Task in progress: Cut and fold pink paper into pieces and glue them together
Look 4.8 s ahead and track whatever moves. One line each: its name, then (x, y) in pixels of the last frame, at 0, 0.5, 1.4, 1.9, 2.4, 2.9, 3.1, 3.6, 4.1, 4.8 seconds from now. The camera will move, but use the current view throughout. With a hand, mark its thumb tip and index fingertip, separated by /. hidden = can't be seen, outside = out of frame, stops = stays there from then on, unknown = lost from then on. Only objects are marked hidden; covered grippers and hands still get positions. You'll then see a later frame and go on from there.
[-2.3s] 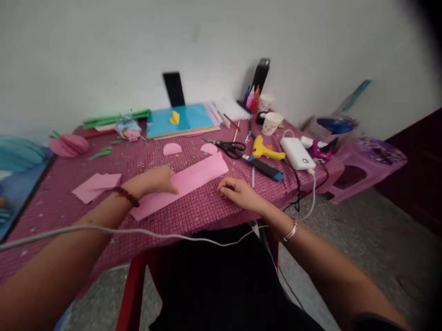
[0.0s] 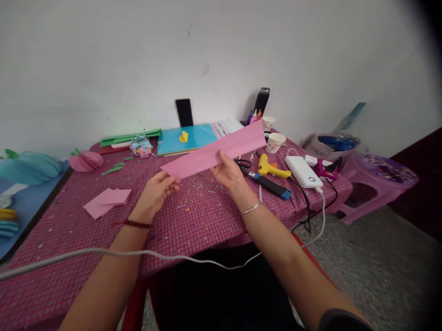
long folded pink paper sheet: (214, 154) (211, 156) (181, 198) (183, 185) (198, 167) (192, 182) (190, 183) (184, 181) (183, 180) (183, 183)
left hand: (178, 179)/(173, 181) (178, 179)/(173, 181) (176, 172)/(188, 172) (175, 176)/(172, 175) (182, 183)/(178, 170) unknown
right hand: (216, 150)/(217, 147) (221, 149)/(222, 146) (183, 217)/(169, 216) (185, 193)/(179, 192) (212, 151)/(202, 156) (203, 159)/(198, 163) (200, 162)/(194, 167) (195, 175)/(191, 171) (194, 172)/(197, 175) (194, 175)/(189, 166)

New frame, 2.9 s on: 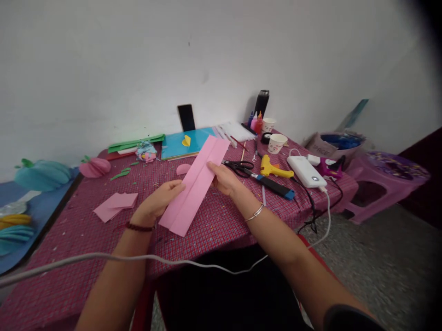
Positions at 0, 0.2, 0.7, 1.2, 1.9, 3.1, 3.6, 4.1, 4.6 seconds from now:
long folded pink paper sheet: (196, 184) (194, 185) (188, 184) (188, 182) (187, 186) (190, 184) (190, 186) (186, 190) (172, 223)
right hand: (206, 162)/(202, 166) (203, 164)/(197, 170) (199, 177)/(195, 173) (198, 175)/(200, 177) (198, 177)/(193, 168) (200, 185)/(195, 175) (198, 182)/(195, 173) (204, 172)/(204, 169) (220, 192)/(214, 187)

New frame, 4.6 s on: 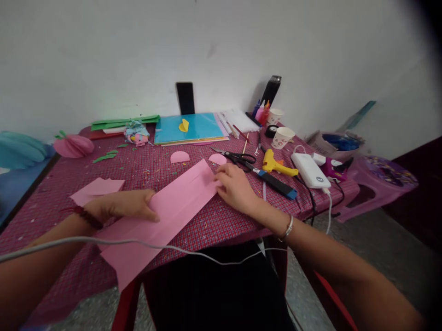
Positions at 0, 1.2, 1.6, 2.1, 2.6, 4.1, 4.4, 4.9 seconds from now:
long folded pink paper sheet: (162, 217) (162, 206) (167, 201) (171, 202) (179, 216) (178, 219) (177, 221) (176, 223)
blue and black utility knife: (276, 183) (276, 183) (272, 177) (268, 178) (268, 195) (267, 215) (267, 217) (262, 219)
left hand: (155, 222)/(160, 217) (180, 210)/(195, 208) (190, 193)/(190, 176) (201, 210)/(197, 184) (198, 210)/(192, 214) (229, 248)/(237, 216) (230, 246)/(236, 215) unknown
right hand: (218, 186)/(211, 180) (252, 167)/(249, 159) (275, 184)/(269, 173) (272, 187)/(268, 190) (272, 209)/(265, 199) (268, 222)/(254, 208) (271, 224)/(257, 211) (265, 225)/(252, 211)

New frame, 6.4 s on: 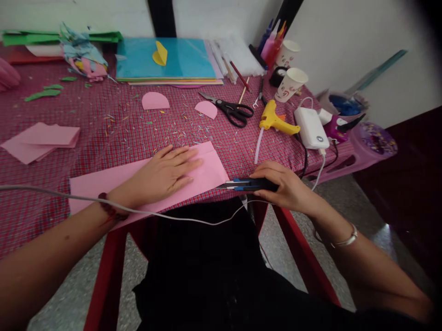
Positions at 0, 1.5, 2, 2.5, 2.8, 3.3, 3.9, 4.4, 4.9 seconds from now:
long folded pink paper sheet: (152, 184) (153, 182) (158, 178) (165, 179) (162, 179) (187, 169) stops
blue and black utility knife: (250, 185) (221, 198) (221, 194) (220, 192) (221, 192) (243, 183) (245, 182) (242, 184) (231, 188)
left hand: (191, 176)/(201, 163) (192, 177)/(203, 162) (191, 159)/(192, 142) (180, 147)/(168, 144) (177, 157)/(158, 160) (212, 141)/(207, 133) (182, 192)/(190, 167) stops
right hand: (253, 191)/(247, 179) (227, 205)/(221, 194) (225, 202)/(218, 190) (226, 198)/(220, 189) (226, 198)/(220, 189) (248, 188)/(242, 178) (247, 187)/(241, 177) (244, 190)/(237, 178) (235, 194)/(229, 183)

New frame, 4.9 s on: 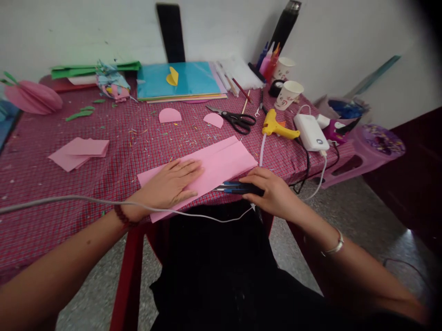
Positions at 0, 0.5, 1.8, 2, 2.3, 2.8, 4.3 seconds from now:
long folded pink paper sheet: (199, 176) (198, 175) (203, 164) stops
blue and black utility knife: (240, 188) (230, 193) (232, 184) (231, 188) (226, 189) (221, 191) (207, 201)
left hand: (197, 194)/(204, 171) (197, 194)/(204, 171) (189, 183)/(198, 168) (188, 182)/(197, 167) (189, 183)/(196, 166) (190, 185)/(196, 166) (190, 186)/(196, 166)
right hand: (244, 194)/(238, 184) (234, 199)/(228, 189) (234, 189)/(228, 179) (235, 193)/(229, 182) (231, 193)/(224, 184) (225, 197)/(218, 188) (212, 207)/(205, 197)

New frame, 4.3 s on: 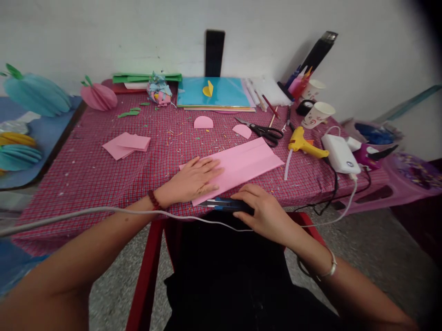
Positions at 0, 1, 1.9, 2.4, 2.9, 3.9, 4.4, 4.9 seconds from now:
long folded pink paper sheet: (231, 168) (231, 164) (226, 172) (221, 178) (226, 172) (223, 177) (223, 178) (225, 174)
blue and black utility knife: (231, 205) (323, 183) stops
left hand: (219, 189)/(224, 171) (215, 189)/(218, 191) (189, 201)/(202, 196) unknown
right hand: (238, 212)/(232, 201) (296, 172)/(285, 161) (278, 172)/(271, 175) (275, 166)/(270, 164) (273, 169)/(268, 162) (253, 205)/(247, 173) (259, 204)/(255, 173) (256, 202)/(254, 173)

